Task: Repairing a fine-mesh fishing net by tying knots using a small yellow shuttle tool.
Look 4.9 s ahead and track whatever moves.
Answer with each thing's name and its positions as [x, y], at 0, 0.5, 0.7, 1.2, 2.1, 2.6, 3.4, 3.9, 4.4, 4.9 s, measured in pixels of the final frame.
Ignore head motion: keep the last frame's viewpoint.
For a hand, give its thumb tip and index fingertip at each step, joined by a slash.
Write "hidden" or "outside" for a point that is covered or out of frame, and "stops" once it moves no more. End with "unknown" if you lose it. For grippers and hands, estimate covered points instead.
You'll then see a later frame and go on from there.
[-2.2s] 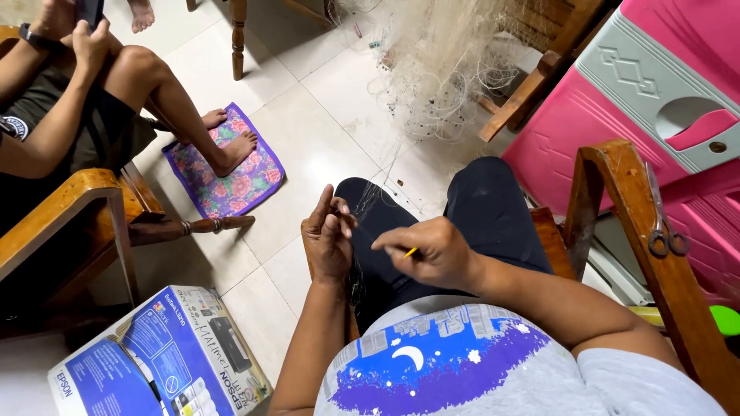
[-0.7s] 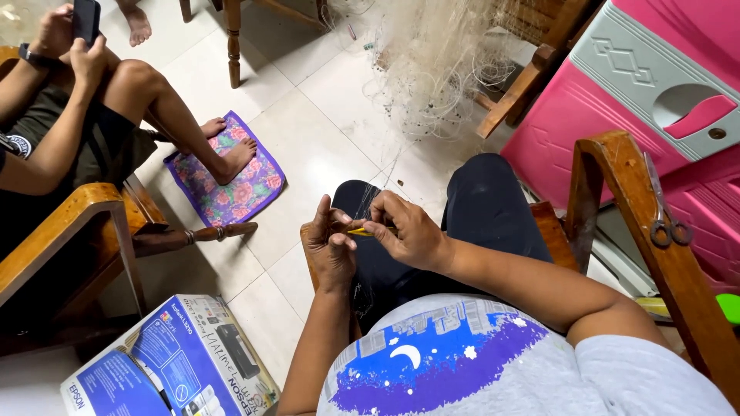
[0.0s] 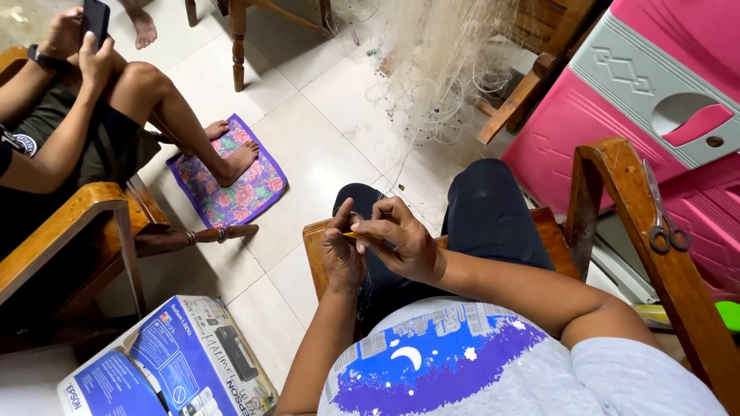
yellow netting shuttle: [354, 235] [365, 234] [357, 236] [366, 223] [406, 193] [463, 203] [446, 223] [415, 249] [387, 245] [350, 226]
left hand: [329, 231]/[349, 199] [326, 227]/[349, 198] [329, 228]/[353, 201] [344, 235]/[364, 200] [340, 223]/[339, 193] [344, 225]/[345, 195] [305, 225]/[309, 193] [360, 224]/[323, 199] [328, 217]/[301, 198] [324, 227]/[305, 202]
right hand: [364, 235]/[355, 227] [365, 239]/[360, 225] [366, 241]/[360, 229] [368, 226]/[368, 221] [405, 195]/[398, 192] [422, 215]/[431, 216] [409, 238]/[415, 239] [421, 245]/[368, 253] [384, 234]/[363, 246] [352, 220]/[357, 217]

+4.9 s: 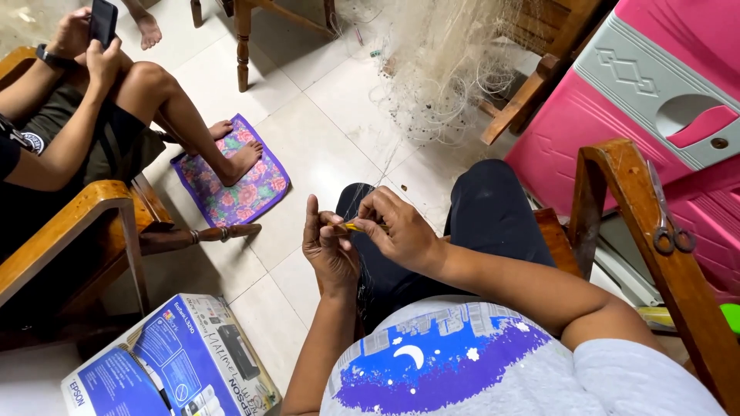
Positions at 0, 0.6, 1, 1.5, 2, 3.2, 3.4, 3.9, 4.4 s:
yellow netting shuttle: [353, 226] [357, 228] [352, 234] [362, 234] [403, 207] [421, 201] [397, 203] [389, 213] [381, 214]
left hand: [326, 227]/[307, 202] [326, 228]/[318, 199] [321, 225]/[334, 197] [339, 225]/[342, 193] [342, 222]/[333, 196] [374, 222]/[344, 196] [356, 216]/[332, 195] [348, 217]/[329, 196] [353, 220]/[339, 198]
right hand: [355, 220]/[360, 217] [361, 222]/[368, 223] [360, 229]/[358, 226] [363, 235]/[364, 230] [407, 212]/[397, 203] [389, 210]/[382, 210] [405, 201]/[371, 196] [380, 213]/[376, 207] [370, 215]/[369, 211]

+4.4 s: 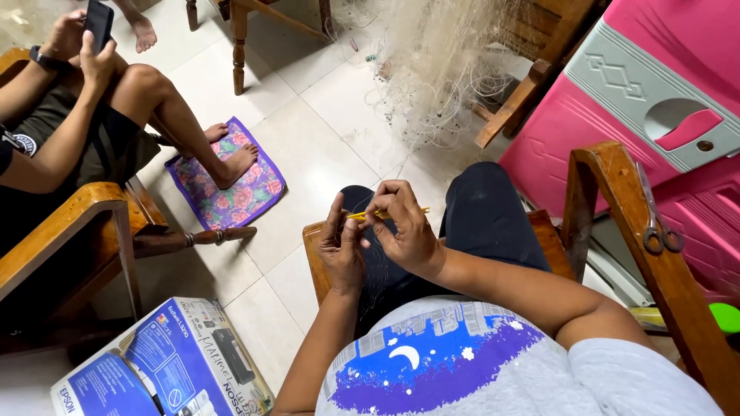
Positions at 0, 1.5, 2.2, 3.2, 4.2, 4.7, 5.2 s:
yellow netting shuttle: [379, 214] [396, 270] [432, 238] [460, 170] [462, 175] [417, 167] [407, 132]
fine-mesh fishing net: [436, 65] [434, 61] [466, 34] [451, 44] [447, 50] [444, 51] [442, 46]
left hand: [351, 221]/[337, 199] [333, 236]/[335, 199] [316, 212]/[356, 178] [349, 194]/[387, 173] [356, 195]/[397, 172] [347, 185]/[389, 156] [348, 184]/[388, 153]
right hand: [368, 215]/[367, 211] [386, 274]/[388, 280] [424, 242]/[412, 241] [441, 175]/[448, 181] [446, 182]/[453, 186] [420, 172]/[411, 158] [411, 139]/[416, 133]

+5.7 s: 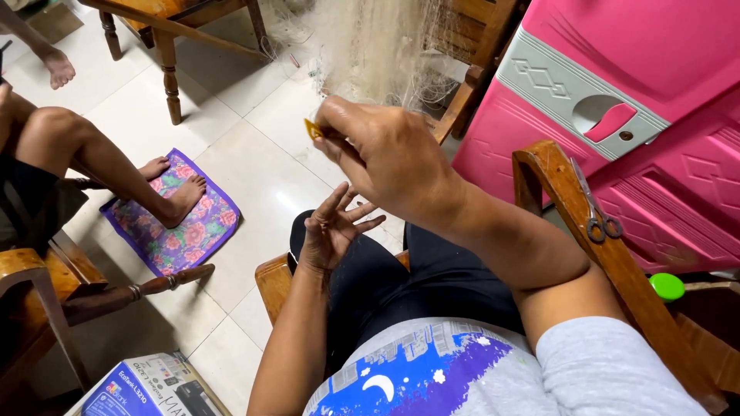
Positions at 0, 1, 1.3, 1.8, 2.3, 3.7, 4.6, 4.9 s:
yellow netting shuttle: [314, 131] [322, 173] [340, 178] [379, 229] [370, 222] hidden [410, 242] [414, 242]
fine-mesh fishing net: [375, 58] [380, 70] [384, 71] [379, 75] [381, 75] [381, 79] [377, 86] [376, 85]
left hand: [302, 223]/[342, 183] [334, 240]/[360, 210] [331, 235]/[360, 205] [317, 229]/[358, 210] [316, 228]/[358, 212] [346, 225]/[374, 221] [323, 222]/[366, 208] [321, 223]/[362, 203]
right hand: [321, 139]/[324, 136] [331, 177]/[322, 176] [350, 179]/[333, 176] [377, 226]/[374, 220] [368, 221]/[366, 215] [409, 238]/[399, 236] [388, 245]/[382, 239] [396, 244]/[389, 239]

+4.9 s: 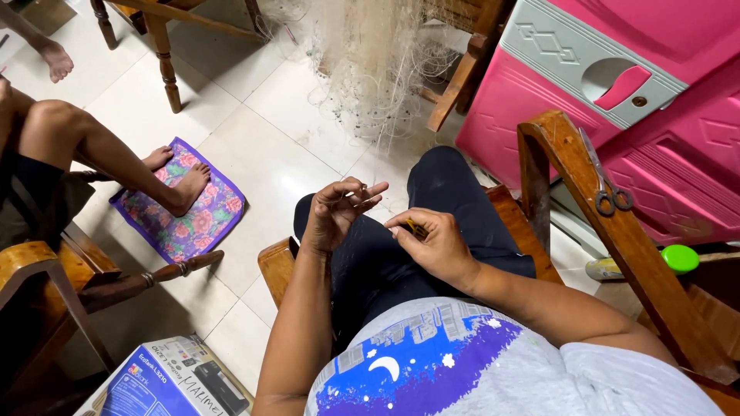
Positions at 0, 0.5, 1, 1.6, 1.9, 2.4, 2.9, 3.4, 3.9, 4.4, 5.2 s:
yellow netting shuttle: [413, 226] [415, 230] [416, 230] [420, 232] [429, 245] [425, 248] [439, 222] [418, 194] [423, 189] [395, 226] [394, 193]
fine-mesh fishing net: [368, 62] [369, 61] [369, 61] [370, 58] [376, 63] [376, 70] [376, 62] [381, 56] stops
left hand: [316, 210]/[359, 188] [312, 208]/[353, 185] [305, 196]/[356, 178] [323, 214]/[365, 202] [345, 226]/[372, 215] [356, 234]/[379, 222] [310, 214]/[357, 216] [287, 214]/[338, 216] [290, 217]/[337, 214] [287, 221]/[348, 177] [284, 211]/[343, 200]
right hand: [394, 229]/[386, 224] [398, 236]/[390, 232] [402, 238]/[395, 236] [412, 238]/[408, 237] [394, 259]/[397, 263] [392, 266]/[397, 272] [425, 225]/[419, 223] [395, 198]/[388, 193] [404, 195]/[398, 192] [378, 240]/[358, 232] [400, 196]/[380, 194]

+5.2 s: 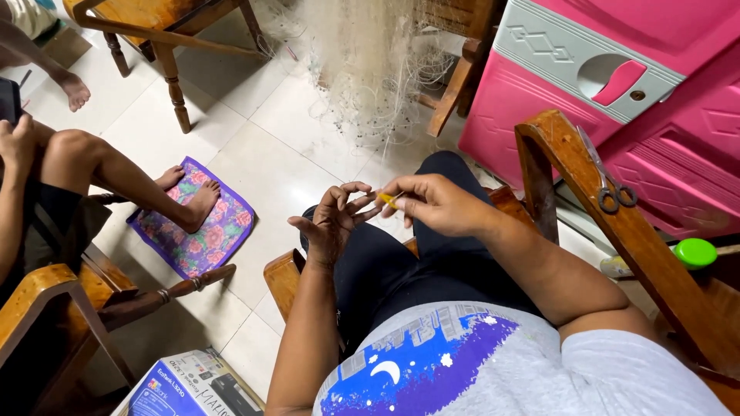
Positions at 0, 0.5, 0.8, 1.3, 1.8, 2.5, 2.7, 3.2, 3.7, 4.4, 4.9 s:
yellow netting shuttle: [388, 201] [392, 191] [375, 200] [388, 220] [374, 197] [373, 185] [360, 164] [340, 145] [348, 155] [413, 195] [409, 199]
left hand: [283, 224]/[341, 210] [284, 223]/[339, 205] [291, 222]/[344, 203] [298, 221]/[349, 204] [299, 209]/[350, 199] [334, 223]/[366, 185] [326, 226]/[365, 181] [339, 215]/[364, 188] [336, 225]/[365, 207] [337, 223]/[360, 204] [331, 226]/[360, 204]
right hand: [394, 204]/[375, 202] [396, 190]/[386, 198] [380, 201]/[378, 199] [374, 200]/[375, 194] [370, 191]/[370, 183] [365, 160]/[368, 158] [348, 143]/[350, 143] [334, 120]/[333, 122] [347, 153]/[345, 153] [391, 191]/[389, 191] [390, 193]/[390, 195]

